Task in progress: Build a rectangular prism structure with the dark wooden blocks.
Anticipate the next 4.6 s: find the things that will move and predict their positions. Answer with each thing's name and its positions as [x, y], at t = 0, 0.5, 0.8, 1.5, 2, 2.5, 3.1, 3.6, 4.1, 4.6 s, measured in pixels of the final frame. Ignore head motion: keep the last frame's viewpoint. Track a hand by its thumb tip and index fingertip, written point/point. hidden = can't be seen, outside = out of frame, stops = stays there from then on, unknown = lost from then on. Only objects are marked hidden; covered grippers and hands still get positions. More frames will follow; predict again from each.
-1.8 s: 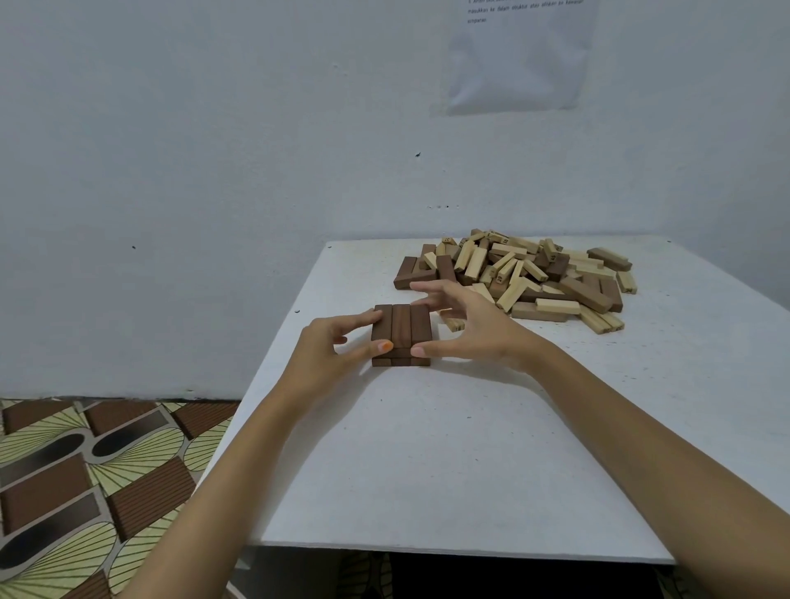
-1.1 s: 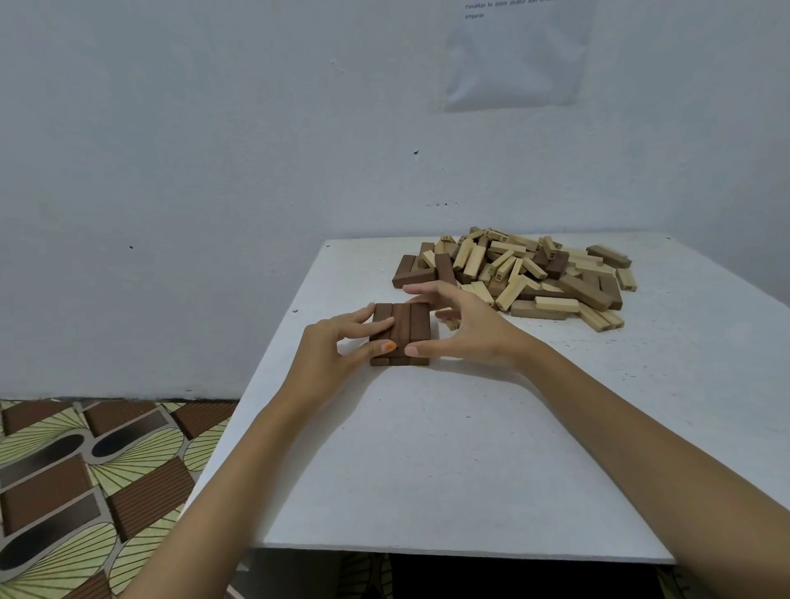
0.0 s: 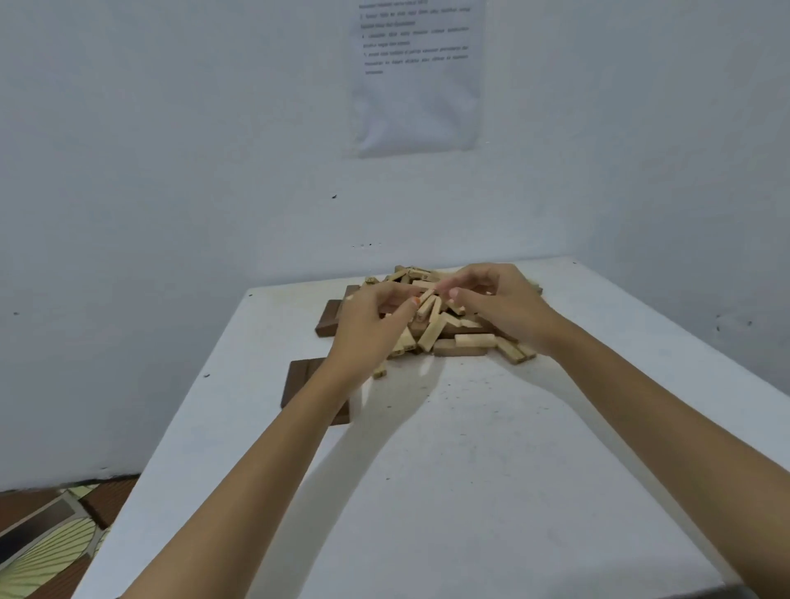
dark reddish-brown wooden block: [479, 298] [488, 293] [474, 277] [444, 243] [372, 239] [356, 248] [404, 286] [427, 372] [437, 394] [437, 398]
light brown wooden block: hidden hidden hidden hidden hidden [404, 234] [423, 289] [454, 374] [456, 390] [456, 390]
light brown wooden block: [495, 324] [498, 318] [520, 294] [452, 261] [411, 241] hidden hidden [481, 348] [483, 367] [484, 385]
left hand: [414, 296]/[424, 288] [479, 294]/[483, 292] [495, 297]/[485, 298] [433, 238]/[432, 256] [373, 227]/[375, 238] [355, 240]/[349, 239] [405, 274]/[405, 267] [428, 356]/[427, 341] [440, 366]/[435, 357] [441, 374]/[429, 360]
right hand: [451, 292]/[439, 289] [498, 326]/[499, 308] [510, 291]/[513, 288] [490, 264]/[483, 258] [391, 258]/[413, 252] [407, 222]/[412, 229] [422, 266]/[419, 281] [449, 349]/[462, 366] [454, 351]/[463, 369] [468, 366]/[470, 359]

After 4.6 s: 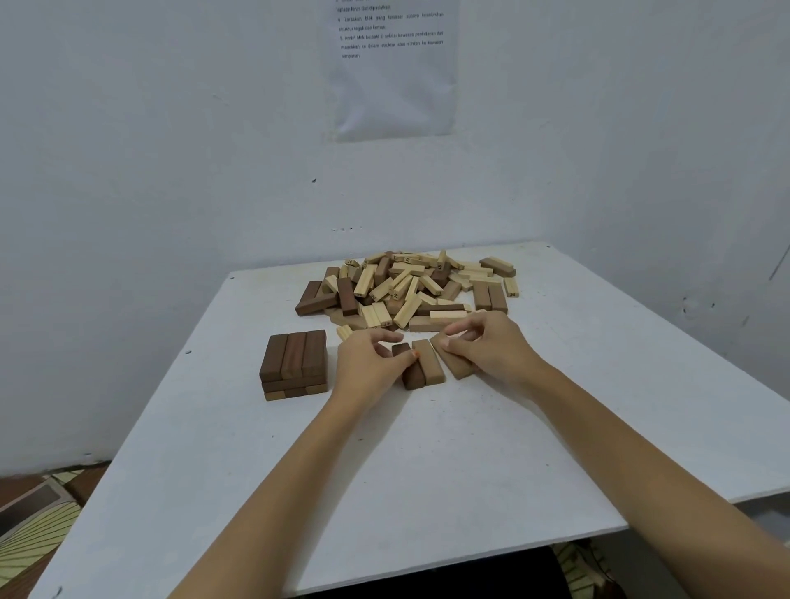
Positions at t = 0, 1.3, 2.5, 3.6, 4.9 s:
dark reddish-brown wooden block: [409, 368] [434, 371] [434, 369] [414, 325] [294, 355]
light brown wooden block: [428, 362] [431, 355] [431, 353] [410, 310] [294, 340]
light brown wooden block: [453, 356] [428, 344] [429, 344] [403, 302] [271, 331]
left hand: [413, 346]/[403, 335] [431, 372]/[404, 356] [424, 376]/[399, 319] [395, 336]/[382, 285] [275, 369]/[269, 316]
right hand: [439, 339]/[442, 333] [455, 378]/[452, 326] [458, 384]/[446, 327] [432, 338]/[417, 288] [311, 364]/[311, 310]

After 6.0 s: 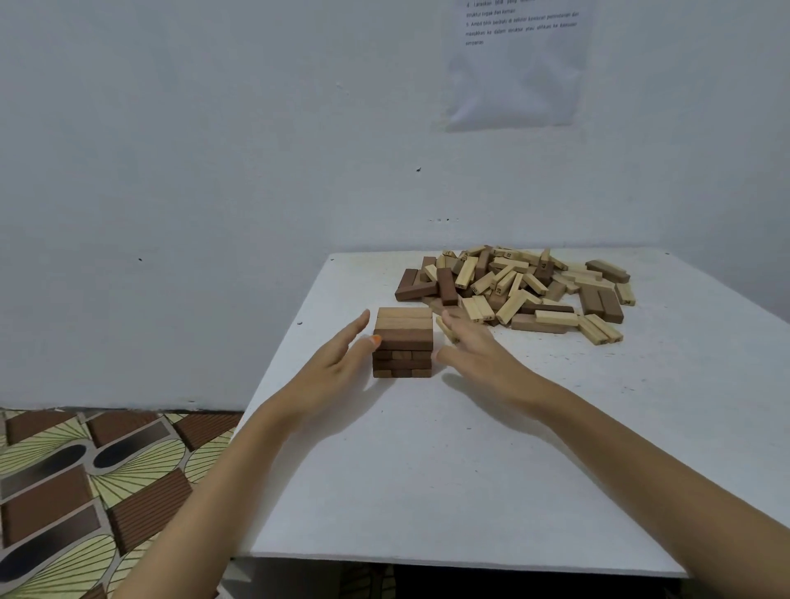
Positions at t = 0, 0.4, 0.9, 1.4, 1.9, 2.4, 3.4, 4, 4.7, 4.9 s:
tan-brown wooden block: hidden hidden hidden hidden hidden hidden [476, 229] [458, 230] [491, 242] [517, 285]
dark brown wooden block: [544, 273] [544, 273] [544, 273] [544, 273] [544, 273] [544, 273] [542, 226] [488, 235] [552, 230] [569, 269]
medium brown wooden block: hidden hidden hidden hidden hidden hidden hidden hidden [528, 241] [542, 289]
left hand: [371, 335]/[370, 306] [379, 338]/[373, 303] [378, 340]/[373, 307] [375, 330]/[366, 294] [471, 275]/[488, 264] [496, 249]/[499, 249] [465, 222]/[475, 232] [455, 228]/[451, 222] [493, 227]/[492, 222] [518, 264]/[520, 260]
right hand: [433, 351]/[437, 305] [422, 339]/[431, 301] [422, 339]/[431, 302] [422, 332]/[435, 296] [512, 275]/[497, 261] [569, 262]/[551, 261] [536, 230]/[538, 222] [476, 251]/[490, 246] [526, 213]/[521, 230] [540, 258]/[536, 270]

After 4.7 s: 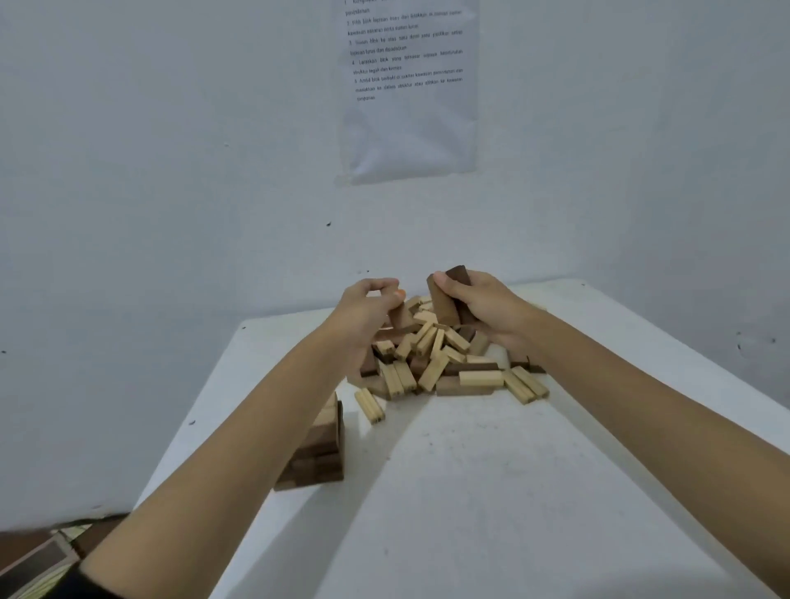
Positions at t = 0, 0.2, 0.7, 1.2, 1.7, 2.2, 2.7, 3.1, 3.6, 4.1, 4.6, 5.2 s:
tan-brown wooden block: [399, 310] [430, 357] [435, 432] [438, 437] [442, 437] [448, 440] stops
dark brown wooden block: [462, 290] [484, 331] [487, 395] [484, 405] [495, 432] [493, 435] stops
medium brown wooden block: [442, 300] [462, 351] [469, 426] [465, 429] [470, 432] [468, 433] [468, 437] stops
left hand: [401, 292]/[401, 284] [430, 333]/[433, 325] [432, 399]/[438, 388] [436, 405]/[432, 398] [426, 409]/[427, 396] [431, 405]/[432, 390] [292, 414]/[310, 368] [286, 447]/[255, 395] [268, 441]/[270, 397] [268, 439]/[271, 398] [250, 425]/[254, 380] [428, 417]/[442, 378]
right hand: [434, 273]/[432, 291] [454, 321]/[453, 332] [452, 393]/[454, 400] [461, 392]/[458, 409] [483, 394]/[489, 388] [483, 403]/[480, 388] [371, 418]/[360, 379] [327, 458]/[344, 380] [329, 446]/[340, 386] [325, 447]/[343, 388] [334, 424]/[339, 373] [456, 369]/[427, 370]

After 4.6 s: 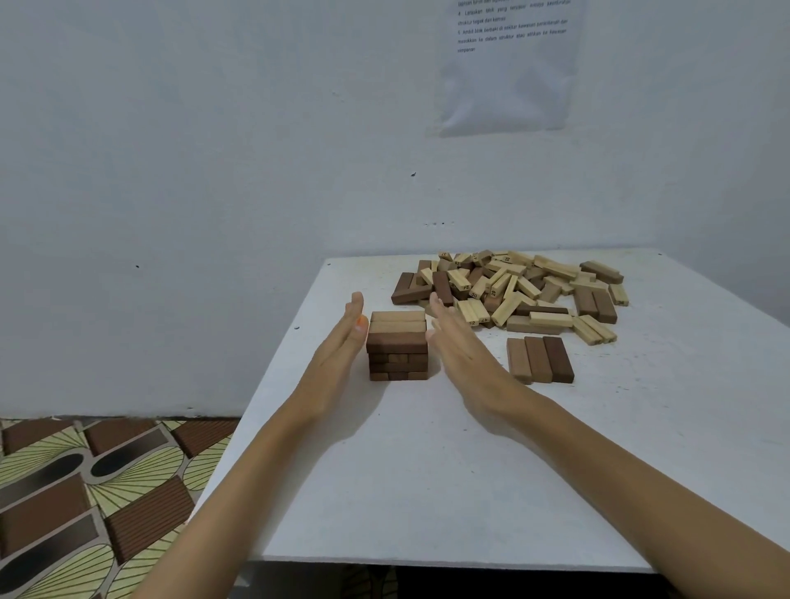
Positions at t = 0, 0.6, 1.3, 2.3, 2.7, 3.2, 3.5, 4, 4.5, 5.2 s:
tan-brown wooden block: [518, 359] [518, 359] [520, 357] [518, 337] [422, 309] [376, 322] stops
dark brown wooden block: [558, 358] [558, 358] [562, 358] [563, 341] [465, 310] [416, 321] stops
medium brown wooden block: [538, 358] [538, 358] [540, 358] [540, 339] [442, 309] [396, 320] stops
left hand: [365, 315]/[362, 287] [511, 327]/[527, 297] [538, 385]/[528, 324] [539, 366]/[532, 288] [439, 335]/[440, 263] [390, 343]/[389, 279] [388, 340]/[391, 282] [390, 346]/[396, 287] [352, 285]/[360, 276] [352, 299]/[389, 297]
right hand: [427, 327]/[429, 292] [538, 294]/[514, 290] [550, 384]/[537, 326] [556, 374]/[543, 283] [451, 339]/[448, 265] [397, 343]/[400, 278] [398, 342]/[401, 280] [398, 342]/[400, 287] [439, 291]/[426, 268] [434, 303]/[422, 304]

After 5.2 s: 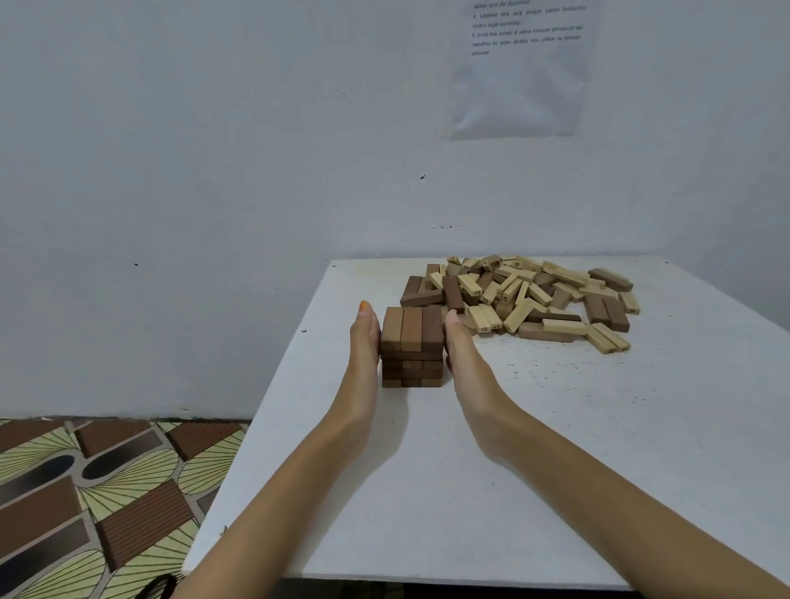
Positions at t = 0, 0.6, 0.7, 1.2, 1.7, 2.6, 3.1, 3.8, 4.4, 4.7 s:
deep brown wooden block: [557, 316] [557, 316] [557, 316] [557, 316] [557, 316] [557, 316] [557, 316] hidden hidden [557, 280]
brown wooden block: [617, 314] [617, 314] [617, 314] [617, 314] [617, 314] [617, 314] [616, 314] [615, 316] [626, 330] [622, 290]
left hand: [369, 304]/[407, 302] [389, 309]/[419, 322] [390, 310]/[418, 319] [371, 312]/[382, 308] [379, 315]/[411, 328] [382, 310]/[375, 279] [557, 292]/[573, 257] [595, 321]/[583, 314] [578, 257]/[576, 266] [546, 256]/[555, 270]
right hand: [451, 309]/[435, 309] [441, 311]/[443, 307] [443, 311]/[445, 308] [465, 309]/[465, 303] [454, 309]/[447, 292] [462, 306]/[455, 286] [576, 273]/[555, 256] [608, 305]/[616, 292] [594, 309]/[610, 318] [614, 294]/[612, 299]

